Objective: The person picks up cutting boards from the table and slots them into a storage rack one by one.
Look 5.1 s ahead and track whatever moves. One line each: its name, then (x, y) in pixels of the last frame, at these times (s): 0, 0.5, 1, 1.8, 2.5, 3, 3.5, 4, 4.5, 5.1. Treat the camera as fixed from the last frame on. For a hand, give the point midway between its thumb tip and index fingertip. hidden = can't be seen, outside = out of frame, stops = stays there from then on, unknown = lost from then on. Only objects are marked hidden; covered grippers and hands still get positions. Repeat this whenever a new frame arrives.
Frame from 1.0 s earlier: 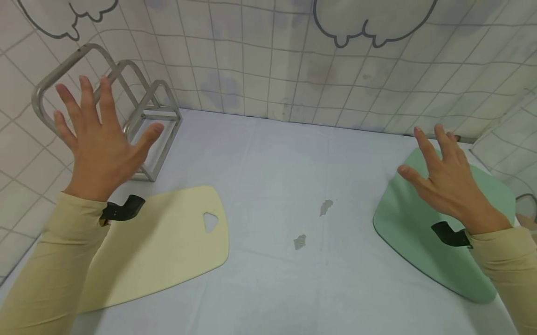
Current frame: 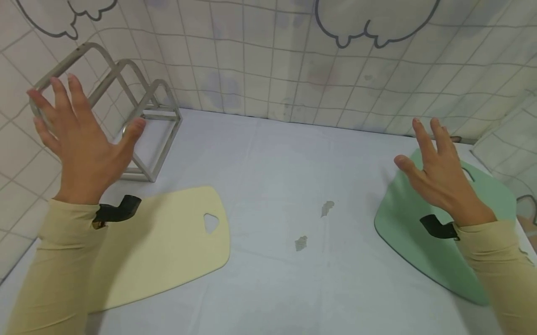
left hand: (113, 102) (112, 103) (110, 106) (96, 112) (96, 116) (101, 119) stops

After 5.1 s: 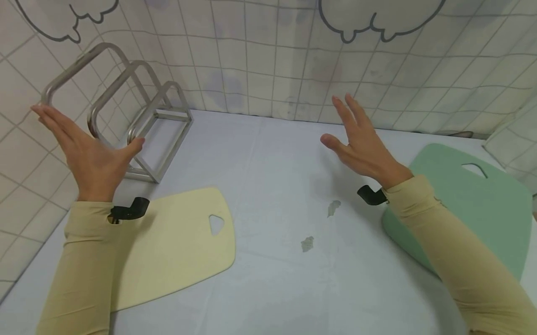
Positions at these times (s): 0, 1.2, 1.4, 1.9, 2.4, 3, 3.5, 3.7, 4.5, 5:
right hand: (325, 119) (296, 107) (291, 107) unknown

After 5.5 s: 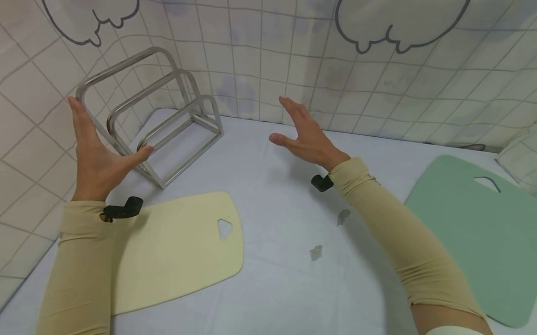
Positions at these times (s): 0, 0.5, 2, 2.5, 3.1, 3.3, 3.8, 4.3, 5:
right hand: (273, 119) (272, 120) (270, 122) (268, 122) (260, 124) (259, 124) (250, 127) (243, 125) (237, 125)

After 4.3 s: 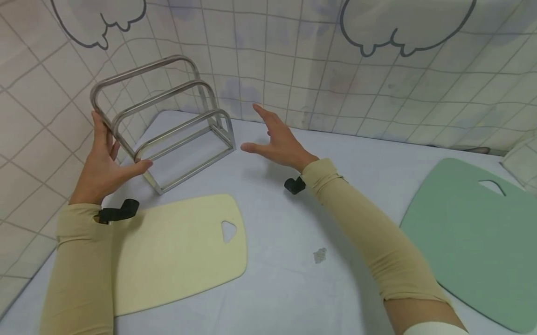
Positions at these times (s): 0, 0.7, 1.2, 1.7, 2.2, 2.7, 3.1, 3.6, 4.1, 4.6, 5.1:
left hand: (129, 139) (129, 140) (130, 140) (131, 140) (131, 140) (132, 139) (134, 139) (136, 140) (142, 142) (139, 142) (133, 138)
right hand: (248, 127) (241, 127) (237, 127) (237, 128) (240, 128) (229, 128) (224, 128) (221, 128) (225, 123) stops

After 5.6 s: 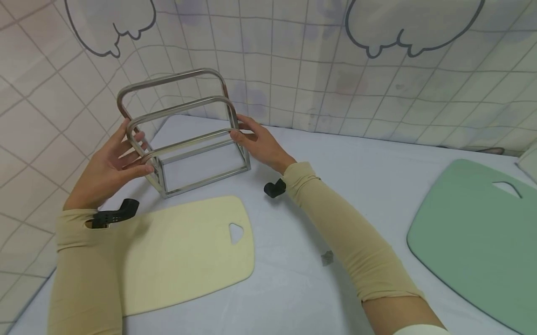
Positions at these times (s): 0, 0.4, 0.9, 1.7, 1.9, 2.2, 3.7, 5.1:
metal cutting board rack: (185, 133) (184, 133) (185, 133) (187, 132) (187, 132) (187, 131) (194, 131) (196, 132)
left hand: (144, 146) (145, 146) (145, 145) (145, 144) (145, 145) (148, 147) (158, 151) (159, 151)
right hand: (234, 126) (235, 126) (236, 127) (238, 128) (238, 128) (239, 129) (244, 128) (246, 134)

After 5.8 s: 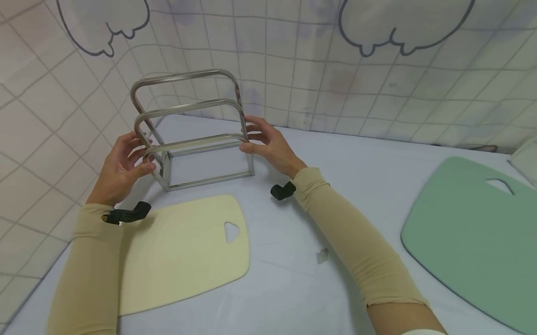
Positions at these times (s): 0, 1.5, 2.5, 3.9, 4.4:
metal cutting board rack: (193, 132) (198, 130) (204, 129) (211, 129) (214, 130)
left hand: (155, 151) (161, 148) (167, 147) (175, 145) (177, 145)

